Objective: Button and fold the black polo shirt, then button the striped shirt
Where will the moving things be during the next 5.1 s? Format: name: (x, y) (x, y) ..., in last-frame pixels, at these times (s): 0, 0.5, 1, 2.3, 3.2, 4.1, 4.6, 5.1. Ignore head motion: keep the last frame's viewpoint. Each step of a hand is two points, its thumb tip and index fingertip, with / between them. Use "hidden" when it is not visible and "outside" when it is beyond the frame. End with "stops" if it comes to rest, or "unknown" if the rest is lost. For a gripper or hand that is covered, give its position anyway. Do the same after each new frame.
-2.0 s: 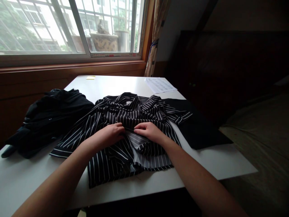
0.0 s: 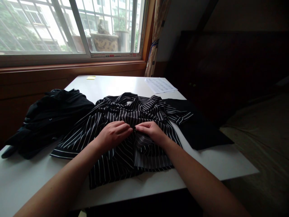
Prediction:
left hand: (129, 133)/(132, 132) (129, 135)/(134, 133) (130, 137)/(134, 135) (134, 127)/(132, 128) (132, 128)/(130, 129) (134, 130)/(132, 127) (134, 128)/(131, 125) (129, 125)/(128, 122)
right hand: (137, 128)/(134, 128) (139, 130)/(135, 130) (136, 136)/(134, 132) (137, 129)/(136, 126) (136, 128)/(136, 127) (137, 129)/(137, 128) (138, 127)/(137, 127) (139, 127)/(138, 128)

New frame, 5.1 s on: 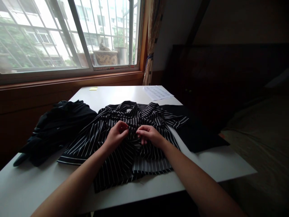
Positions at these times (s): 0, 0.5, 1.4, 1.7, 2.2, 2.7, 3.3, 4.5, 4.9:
black shirt with white stripes: (130, 142) (130, 139) (135, 160) (137, 167) (134, 160) (132, 156) (136, 147) (134, 141) (132, 143)
left hand: (129, 131)/(128, 128) (117, 125)/(118, 124) unknown
right hand: (138, 132)/(137, 133) (140, 135)/(143, 139) (221, 195)/(221, 200) (219, 212)/(214, 210) (172, 118)/(172, 114) unknown

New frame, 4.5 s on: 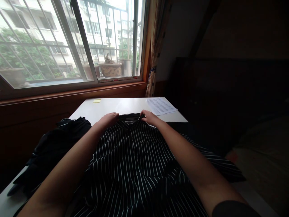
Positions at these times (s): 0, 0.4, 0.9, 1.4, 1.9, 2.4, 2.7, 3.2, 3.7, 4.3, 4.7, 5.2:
left hand: (118, 120)/(118, 120) (118, 122)/(118, 120) (118, 124)/(117, 123) (123, 123)/(124, 119) (124, 129)/(123, 122) unknown
right hand: (143, 119)/(140, 116) (147, 125)/(146, 119) (156, 125)/(157, 124) (146, 126)/(144, 123) (142, 128)/(141, 123) (159, 130)/(156, 125) (178, 132)/(180, 133) (196, 142)/(191, 139) (204, 130)/(206, 131) (210, 148)/(203, 142) (167, 127)/(163, 126) (143, 127)/(143, 122)

